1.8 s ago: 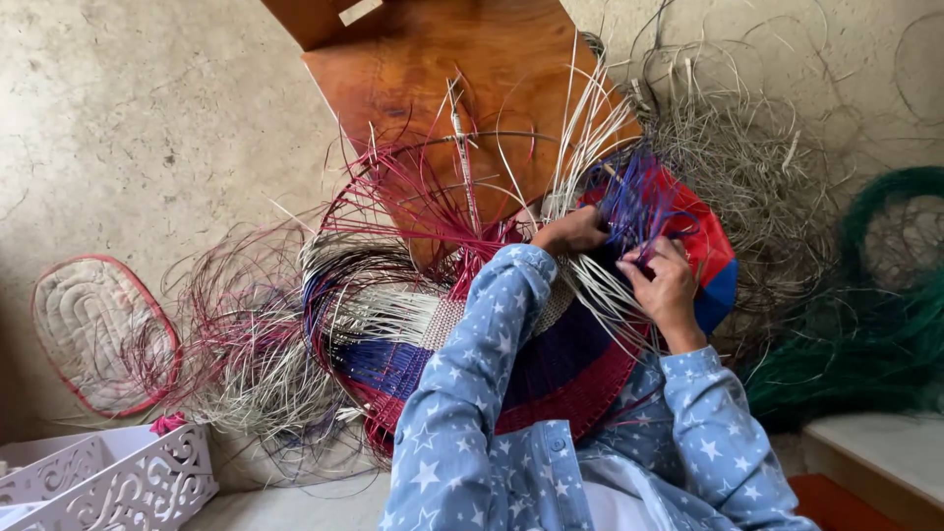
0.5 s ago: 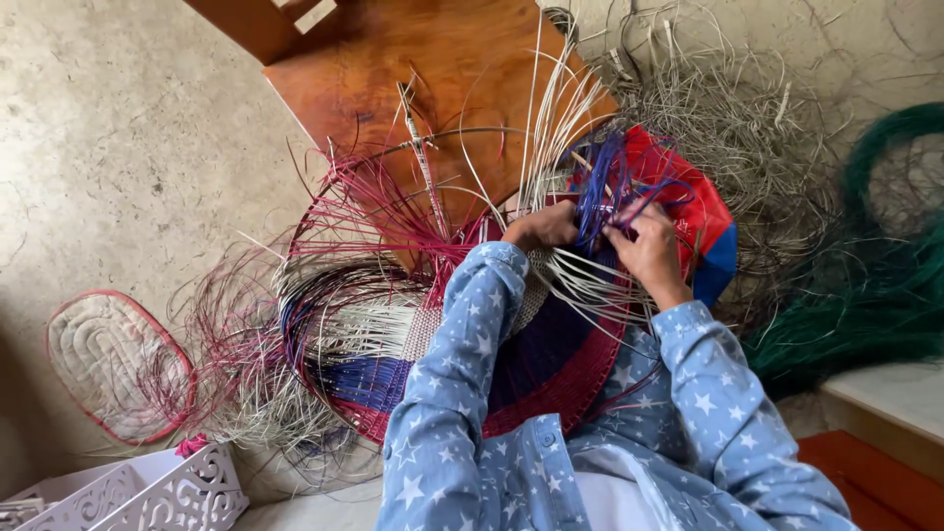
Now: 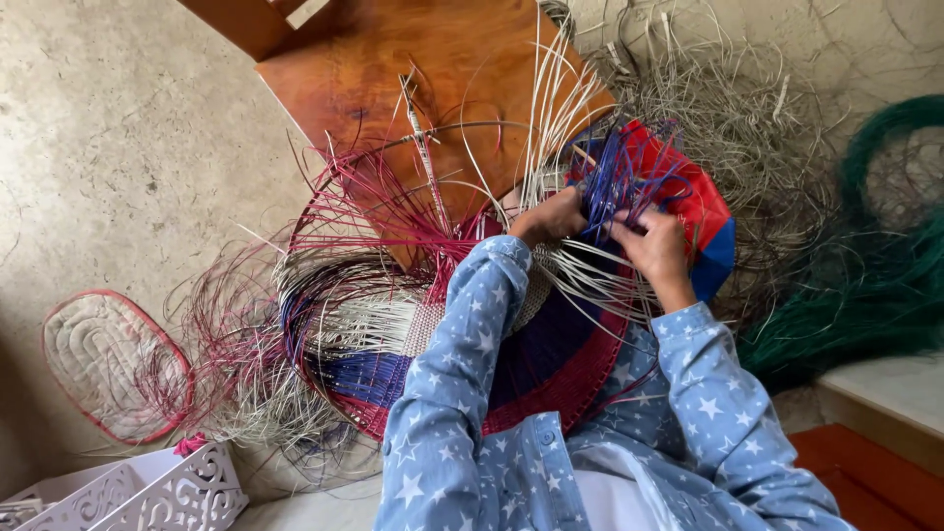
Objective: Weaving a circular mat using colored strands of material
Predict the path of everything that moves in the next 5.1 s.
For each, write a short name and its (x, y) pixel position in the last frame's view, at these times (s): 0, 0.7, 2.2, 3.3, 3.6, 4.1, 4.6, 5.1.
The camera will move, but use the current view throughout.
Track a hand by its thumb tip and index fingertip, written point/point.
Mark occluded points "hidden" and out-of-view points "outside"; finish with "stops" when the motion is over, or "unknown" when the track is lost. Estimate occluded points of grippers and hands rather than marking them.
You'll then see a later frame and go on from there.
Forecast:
left hand: (603, 234)/(601, 233) (609, 234)/(606, 236) (615, 229)/(608, 226) (630, 235)/(623, 226) stops
right hand: (608, 224)/(615, 216) (621, 208)/(629, 203) (613, 249)/(622, 247) (648, 199)/(643, 191) (629, 215)/(641, 212) (639, 240)/(648, 231) (641, 220)/(646, 209) (643, 206)/(648, 203)

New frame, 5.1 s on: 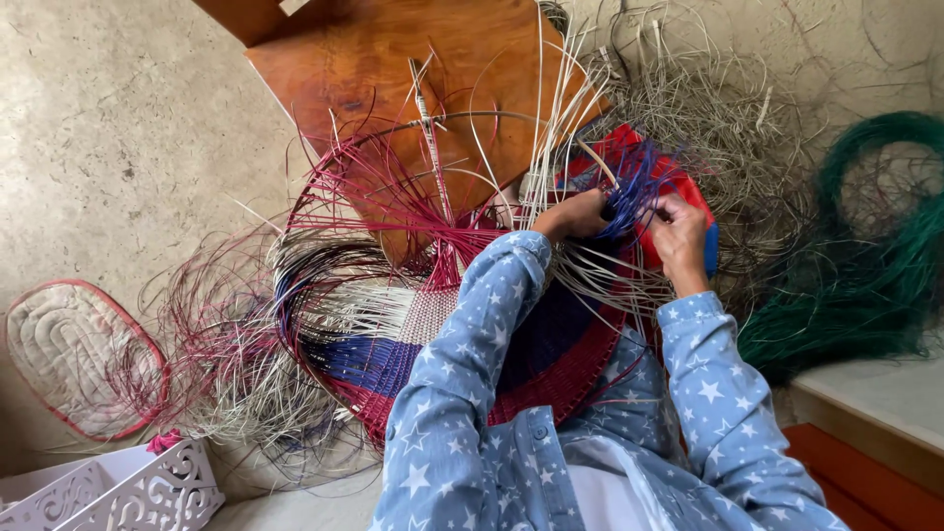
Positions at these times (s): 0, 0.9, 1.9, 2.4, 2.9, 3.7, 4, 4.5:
round striped woven mat on hoop: (447, 289) (454, 293) (456, 287) (463, 283) (458, 289) (461, 317) (463, 299) (464, 300)
left hand: (625, 233)/(614, 225) (617, 223)/(605, 212) (617, 228)/(593, 202) (623, 236)/(590, 194) (623, 216)/(610, 157) (598, 449)/(593, 431) (582, 390)/(584, 378) (601, 325)/(575, 324)
right hand: (637, 210)/(641, 207) (615, 212)/(623, 211) (609, 230)/(615, 223) (940, 104)/(901, 137) unknown

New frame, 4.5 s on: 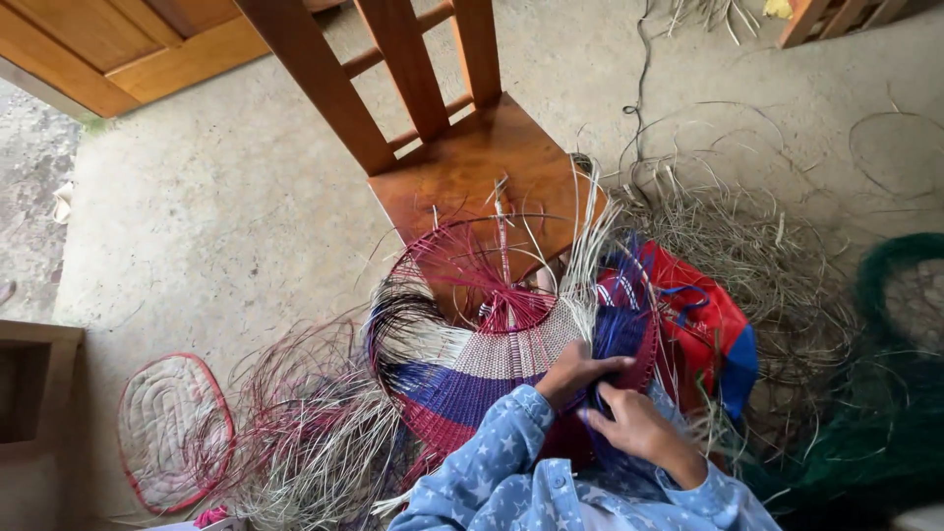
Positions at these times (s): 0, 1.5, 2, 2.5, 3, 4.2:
round striped woven mat on hoop: (509, 336) (511, 337) (517, 336) (512, 344) (528, 333) (519, 329)
left hand: (626, 359)/(605, 367) (283, 507)/(282, 508) (484, 331)/(460, 306) (552, 332)/(543, 337) (559, 336)/(552, 339) (578, 410)/(531, 326)
right hand: (587, 411)/(601, 399) (616, 265)/(630, 256) (633, 242)/(638, 242) (612, 260)/(617, 261) (542, 290)/(562, 264) (610, 284)/(615, 272)

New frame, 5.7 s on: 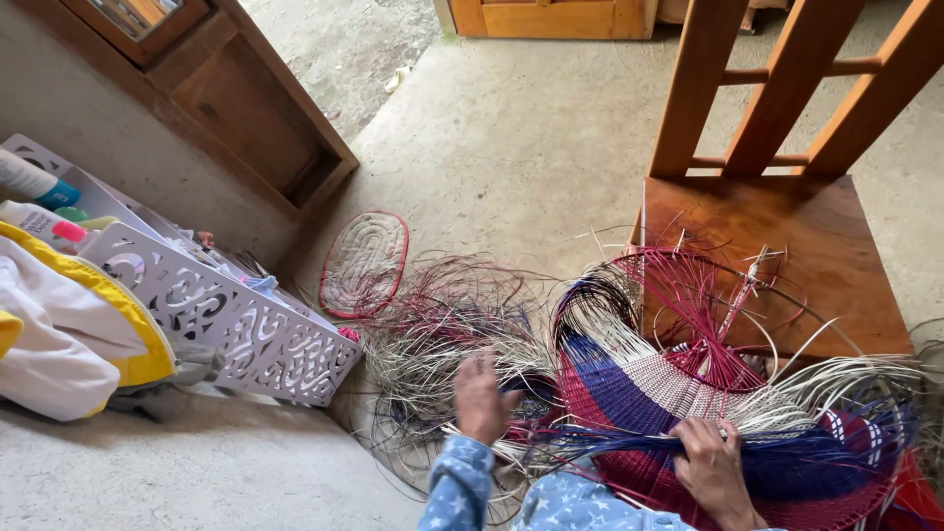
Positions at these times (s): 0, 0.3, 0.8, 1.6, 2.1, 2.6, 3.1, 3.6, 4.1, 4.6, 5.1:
round striped woven mat on hoop: (723, 395) (721, 397) (720, 394) (708, 389) (723, 369) (734, 359) stops
left hand: (522, 397)/(487, 354) (658, 484)/(682, 423) (555, 382)/(548, 389) (521, 403)/(507, 328) (576, 380)/(574, 383) (605, 342)/(588, 313) (734, 367)/(712, 349) (728, 376)/(716, 374) (718, 360)/(707, 377) (716, 365)/(706, 377) (705, 365)/(697, 375)
right hand: (683, 457)/(669, 438) (683, 454)/(674, 431) (678, 441)/(680, 415) (670, 463)/(693, 387) (840, 479)/(879, 474) (757, 422)/(769, 358) (750, 376)/(744, 341) (725, 387)/(726, 372) (732, 388)/(730, 380) (727, 386)/(729, 384) (723, 392)/(722, 380)

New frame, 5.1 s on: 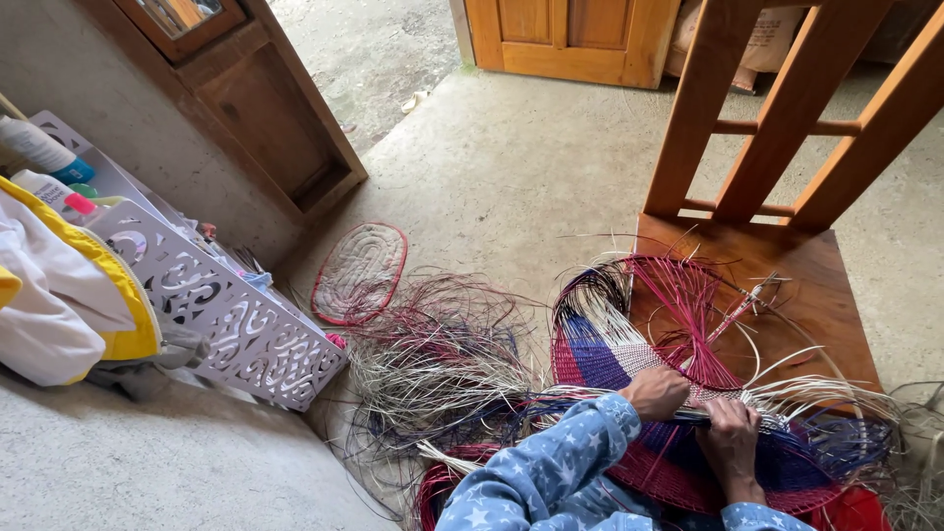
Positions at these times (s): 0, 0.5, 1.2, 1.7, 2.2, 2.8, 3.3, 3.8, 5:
left hand: (681, 389)/(672, 398) (550, 359)/(561, 354) (508, 348)/(515, 345) (680, 418)/(671, 420) (669, 411)/(663, 414) (439, 369)/(450, 363) (624, 398)/(623, 407) (656, 429)/(650, 430) (421, 376)/(404, 357)
right hand: (697, 418)/(697, 406) (698, 418)/(692, 395) (694, 409)/(692, 399) (691, 414)/(689, 407) (679, 425)/(690, 414) (678, 420)/(681, 393) (678, 425)/(680, 394) (679, 418)/(678, 395) (681, 428)/(684, 394)

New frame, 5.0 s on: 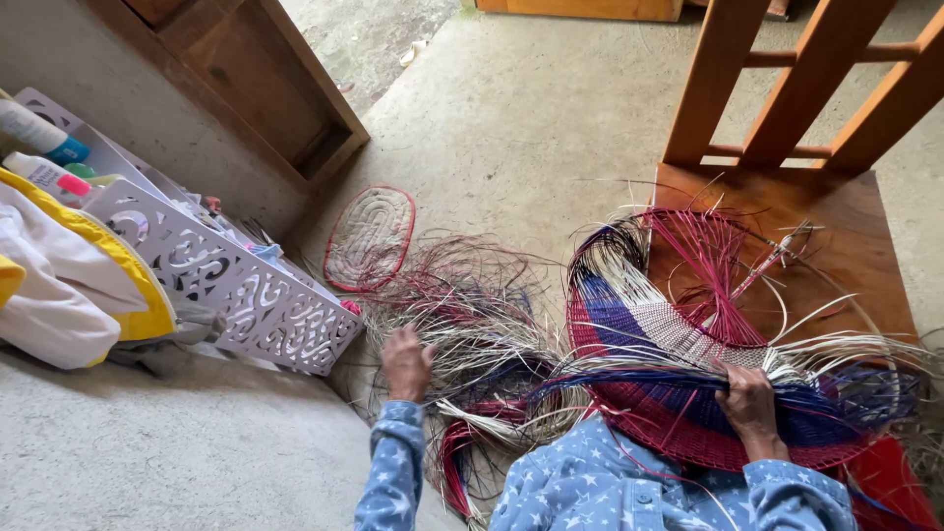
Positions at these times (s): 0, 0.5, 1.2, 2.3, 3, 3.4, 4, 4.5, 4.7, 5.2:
left hand: (436, 346)/(417, 327) (625, 381)/(623, 373) (453, 324)/(456, 325) (570, 337)/(570, 328) (465, 315)/(463, 310) (641, 355)/(636, 354) (577, 345)/(579, 346) (438, 325)/(435, 325) (392, 321)/(388, 316) (489, 348)/(487, 345)
right hand: (707, 390)/(710, 354) (699, 382)/(712, 365) (706, 376)/(710, 379) (711, 366)/(720, 385) (711, 371)/(716, 381) (706, 375)/(712, 378) (702, 382)/(703, 358) stops

